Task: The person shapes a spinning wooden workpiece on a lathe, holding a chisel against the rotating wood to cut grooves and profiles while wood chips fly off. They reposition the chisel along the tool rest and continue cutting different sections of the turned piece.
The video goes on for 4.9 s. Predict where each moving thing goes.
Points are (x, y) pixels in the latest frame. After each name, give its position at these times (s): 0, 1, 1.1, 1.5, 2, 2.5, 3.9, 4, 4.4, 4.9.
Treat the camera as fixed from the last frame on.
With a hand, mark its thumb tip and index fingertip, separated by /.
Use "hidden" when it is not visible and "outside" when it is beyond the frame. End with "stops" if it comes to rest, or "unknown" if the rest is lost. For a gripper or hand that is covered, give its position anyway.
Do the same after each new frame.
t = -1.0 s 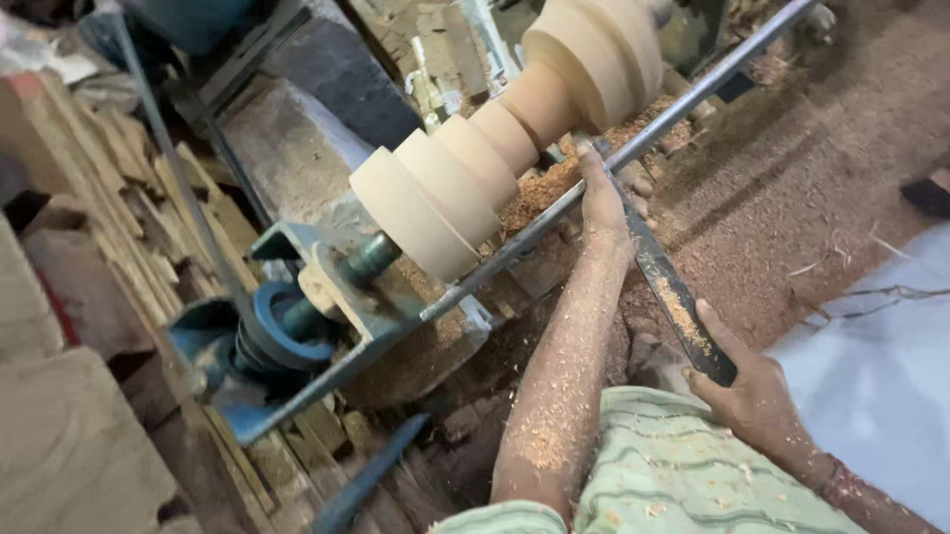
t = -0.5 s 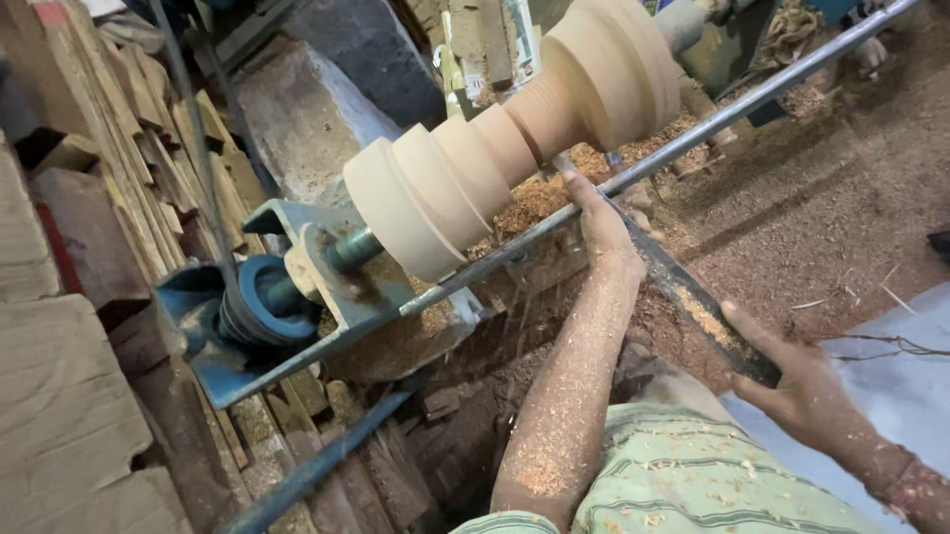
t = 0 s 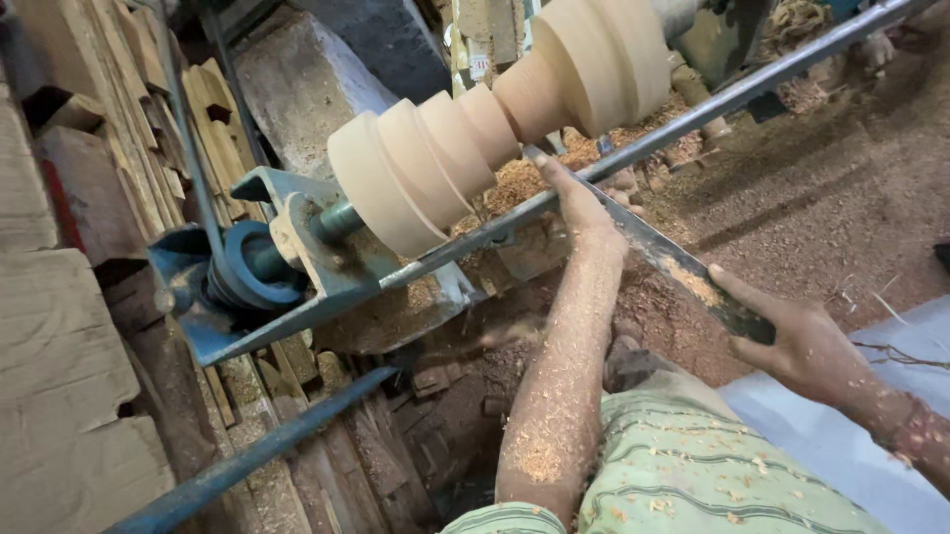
long dark metal chisel: (650, 245) (630, 277) (630, 271) (630, 269) (636, 265) (643, 262) (657, 248) (650, 250) (640, 264) (633, 270)
left hand: (539, 159)/(613, 167) (573, 150)/(628, 179) (574, 146)/(631, 178) (582, 138)/(634, 169) (571, 144)/(627, 176) (556, 157)/(620, 171) (542, 156)/(605, 166) (540, 159)/(598, 174) (547, 157)/(618, 175) (551, 158)/(620, 179)
right hand: (731, 344)/(716, 263) (647, 390)/(679, 327) (646, 394)/(680, 328) (632, 384)/(668, 327) (654, 379)/(682, 315) (693, 380)/(707, 304) (737, 358)/(734, 278) (720, 356)/(712, 272) (691, 387)/(704, 306) (675, 393)/(692, 312)

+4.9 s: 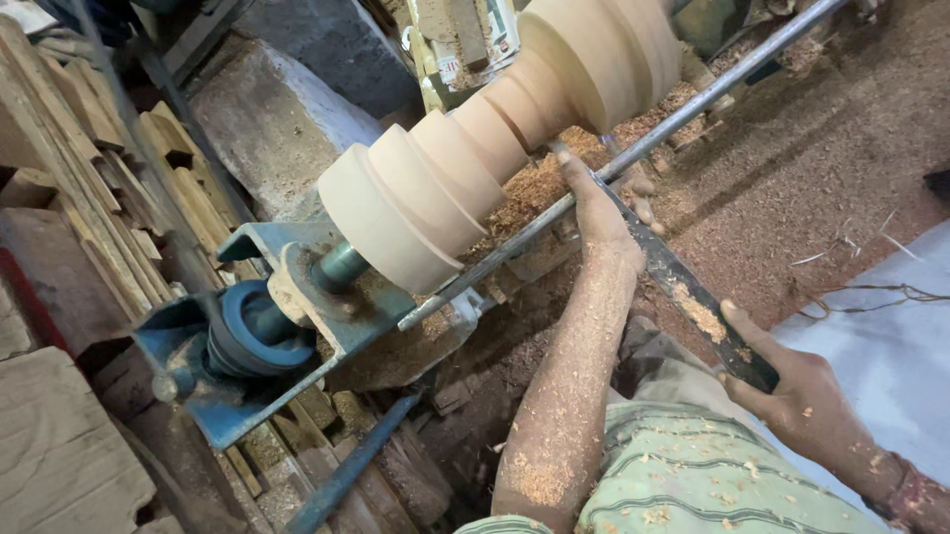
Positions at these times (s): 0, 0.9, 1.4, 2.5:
long dark metal chisel: (661, 263) (648, 272) stops
left hand: (555, 158)/(630, 169) (563, 153)/(636, 174) (569, 151)/(631, 176) (596, 162)/(650, 204)
right hand: (726, 383)/(730, 296) (689, 398)/(712, 326) (668, 408)/(698, 343) (647, 398)/(686, 326)

